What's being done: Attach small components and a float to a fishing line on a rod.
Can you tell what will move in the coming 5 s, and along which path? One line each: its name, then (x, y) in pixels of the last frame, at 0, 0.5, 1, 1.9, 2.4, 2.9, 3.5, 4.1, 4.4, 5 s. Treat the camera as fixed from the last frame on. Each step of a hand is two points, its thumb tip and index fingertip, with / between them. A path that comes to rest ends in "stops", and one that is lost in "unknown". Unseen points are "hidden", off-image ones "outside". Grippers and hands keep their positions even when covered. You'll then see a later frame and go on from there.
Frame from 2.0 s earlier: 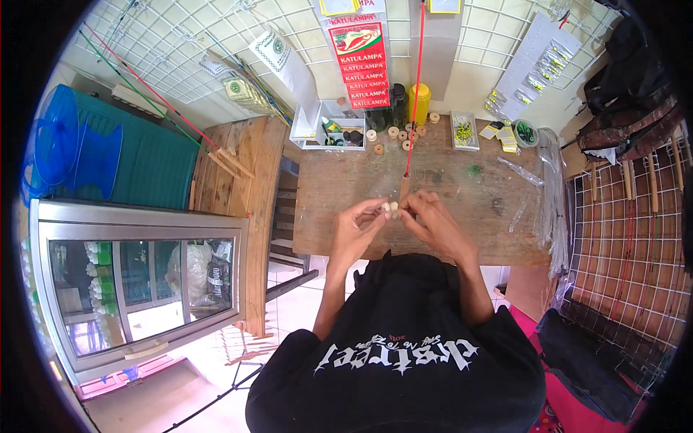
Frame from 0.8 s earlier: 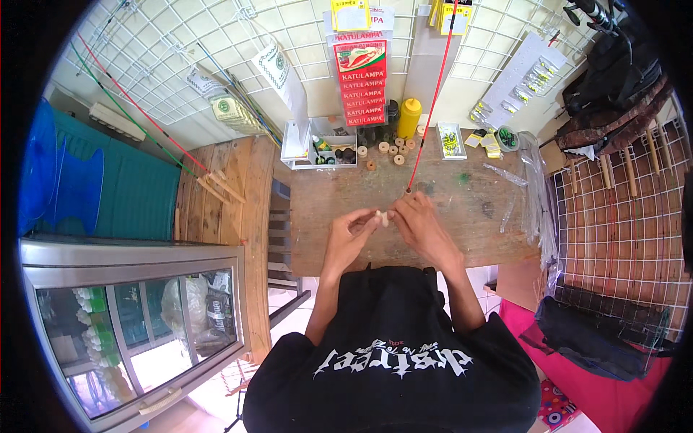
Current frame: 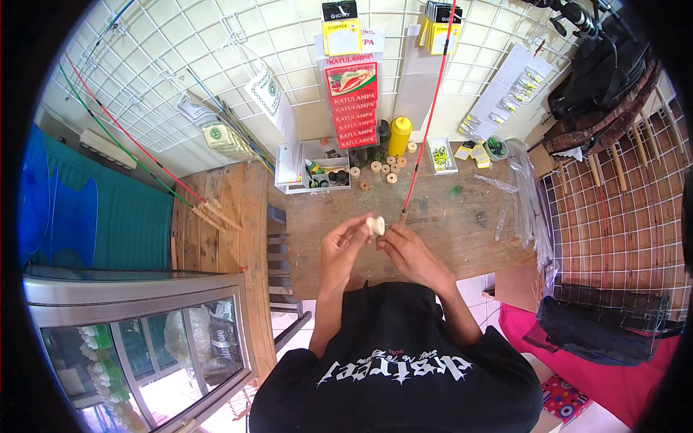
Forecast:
red fishing rod with wooden handle: (431, 114) (431, 112) (433, 108) (431, 105) (424, 111) (432, 109) (424, 108) (413, 111) (410, 112) (411, 117)
small wooden spool: (376, 226) (365, 208) (381, 221) (388, 213) (393, 212) (408, 206) (407, 207) (396, 208) (394, 204) (391, 204)
left hand: (365, 228)/(365, 215) (364, 215)/(358, 205) (378, 225)/(377, 215) (382, 218)/(384, 202) (387, 216)/(385, 203) (396, 205)/(395, 199) (412, 182)/(406, 177) (399, 187)/(396, 179) (395, 203)/(391, 191) (398, 209)/(391, 196)
right hand: (387, 246)/(385, 243) (390, 234)/(388, 230) (395, 214)/(395, 209) (402, 209)/(392, 198) (404, 215)/(408, 198) (409, 211)/(409, 197) (409, 211)/(409, 197) (398, 214)/(397, 199) stops

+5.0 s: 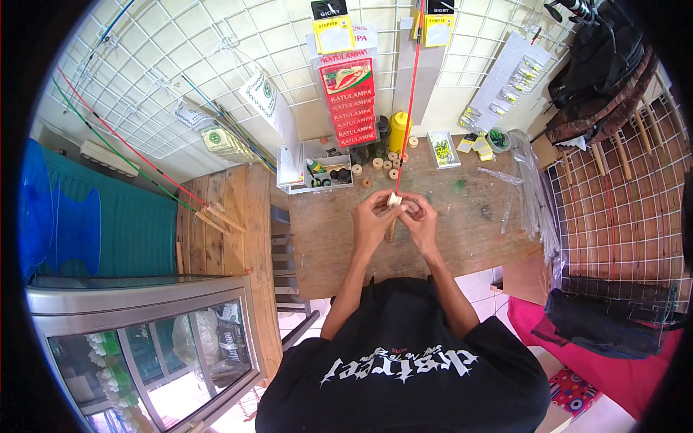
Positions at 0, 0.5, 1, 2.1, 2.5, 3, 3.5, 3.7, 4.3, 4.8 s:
red fishing rod with wooden handle: (410, 111) (410, 117) (406, 118) (395, 121) (407, 121) (400, 121) stops
small wooden spool: (394, 200) (390, 204) (387, 210) (383, 220) stops
left hand: (401, 205)/(394, 193) (395, 207)/(387, 195) (393, 214)/(386, 202) (390, 224)/(382, 209) (392, 228)/(384, 209) (390, 227)/(382, 211) (392, 229)/(382, 216) stops
right hand: (396, 210)/(401, 194) (398, 215)/(399, 195) (403, 211)/(395, 199) (391, 225)/(391, 202) (391, 224)/(394, 203) (390, 223)/(392, 202) (389, 223)/(392, 201) (391, 218)/(391, 201) (409, 210)/(413, 204) (410, 213)/(414, 210)

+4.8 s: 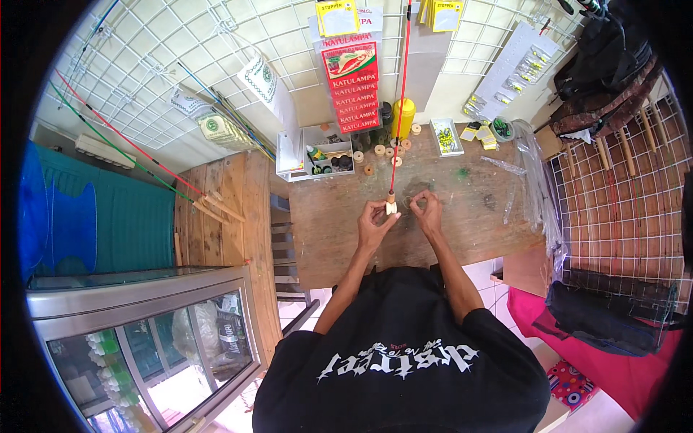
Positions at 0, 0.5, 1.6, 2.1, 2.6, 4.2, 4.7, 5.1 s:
red fishing rod with wooden handle: (402, 103) (404, 105) (414, 106) (411, 108) (400, 105) (417, 104) stops
right hand: (413, 201)/(417, 198) (417, 203)/(419, 199) (400, 220)/(400, 203) (399, 218)/(400, 204) (398, 215)/(398, 200) (405, 185)/(391, 192) (407, 189)/(396, 192) (397, 203)/(397, 202)

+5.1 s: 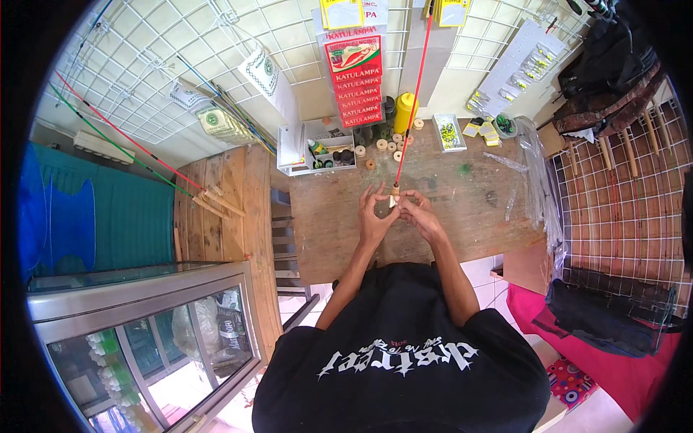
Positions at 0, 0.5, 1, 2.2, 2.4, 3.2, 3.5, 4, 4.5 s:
red fishing rod with wooden handle: (416, 100) (412, 99) (411, 100) (403, 101) (398, 101) (389, 99) (406, 96) (340, 91) (370, 49)
small wooden spool: (393, 201) (393, 202) (390, 201) (387, 199) (386, 200) (379, 205) (381, 210) (377, 219) (373, 226)
left hand: (397, 208)/(386, 200) (395, 210)/(383, 186) (378, 198)/(375, 192) (388, 233)/(388, 220) (374, 225)/(371, 212) (387, 208)/(380, 200) (389, 214)/(382, 204) (384, 224)/(375, 208) (377, 232)/(371, 217)
right hand: (398, 199)/(398, 198) (397, 197)/(396, 192) (394, 197)/(394, 192) (393, 196)/(394, 192) (391, 198)/(391, 193) (387, 205)/(384, 196) (392, 209)/(390, 199) (386, 222)/(383, 206) (376, 231)/(376, 221)

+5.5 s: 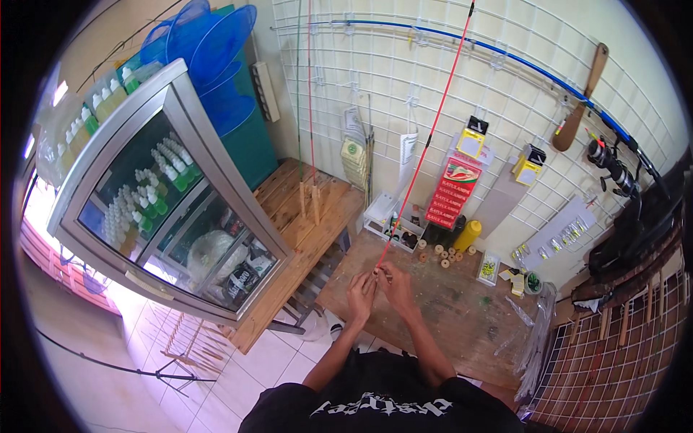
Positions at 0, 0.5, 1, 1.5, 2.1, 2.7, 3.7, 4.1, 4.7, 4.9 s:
red fishing rod with wooden handle: (430, 139) (347, 114) (312, 85) (317, 66) (312, 67) (309, 103) (304, 132) stops
small wooden spool: (377, 274) (336, 231) hidden hidden hidden (323, 200) stops
left hand: (376, 281)/(371, 273) (338, 241)/(333, 233) (321, 212)/(317, 207) (324, 205)/(321, 201) (323, 206)/(320, 203) (325, 216)/(315, 207) (342, 257)/(341, 252) stops
right hand: (379, 272)/(380, 268) (338, 229)/(340, 225) (323, 199)/(326, 193) (325, 193)/(326, 184) (325, 198)/(325, 188) (346, 232)/(346, 221) (374, 193)/(378, 191) (374, 197)/(377, 199) (373, 206)/(377, 209) (373, 205)/(376, 206)

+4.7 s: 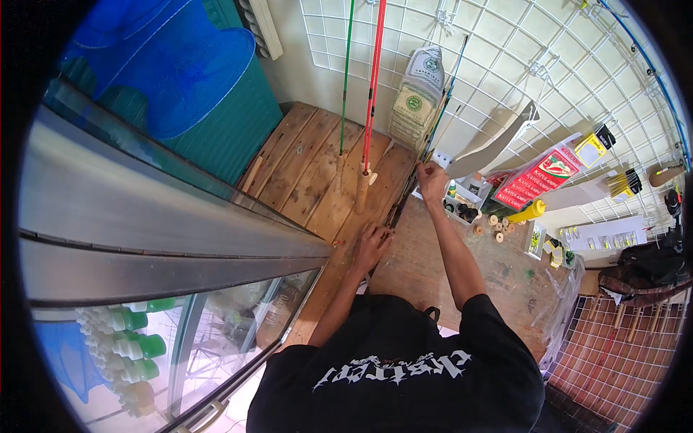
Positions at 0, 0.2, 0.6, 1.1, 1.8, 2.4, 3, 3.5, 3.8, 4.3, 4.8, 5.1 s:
thin dark rod section: (413, 182) (414, 181) (413, 178) (412, 176) (414, 179) (418, 170) (419, 165) (427, 157) (428, 156) (433, 153) stops
left hand: (391, 237)/(388, 230) (392, 237)/(389, 231) (392, 239)/(389, 233) (392, 240)/(388, 233) (392, 239)/(390, 233) (393, 239)/(388, 232) (393, 240)/(388, 232) (430, 178)/(427, 175) (439, 95)/(439, 92) (452, 87)/(449, 86) (456, 94)/(453, 93) (456, 92)/(450, 87)
right hand: (420, 164)/(423, 168) (420, 164)/(423, 163) (421, 160)/(424, 160) (421, 160)/(424, 159) (417, 164)/(420, 161) (425, 149)/(428, 148) (423, 143)/(427, 141) (428, 144)/(430, 141) (424, 147)/(427, 144) (426, 150)/(428, 148) (424, 150)/(425, 148) (421, 150)/(422, 148)

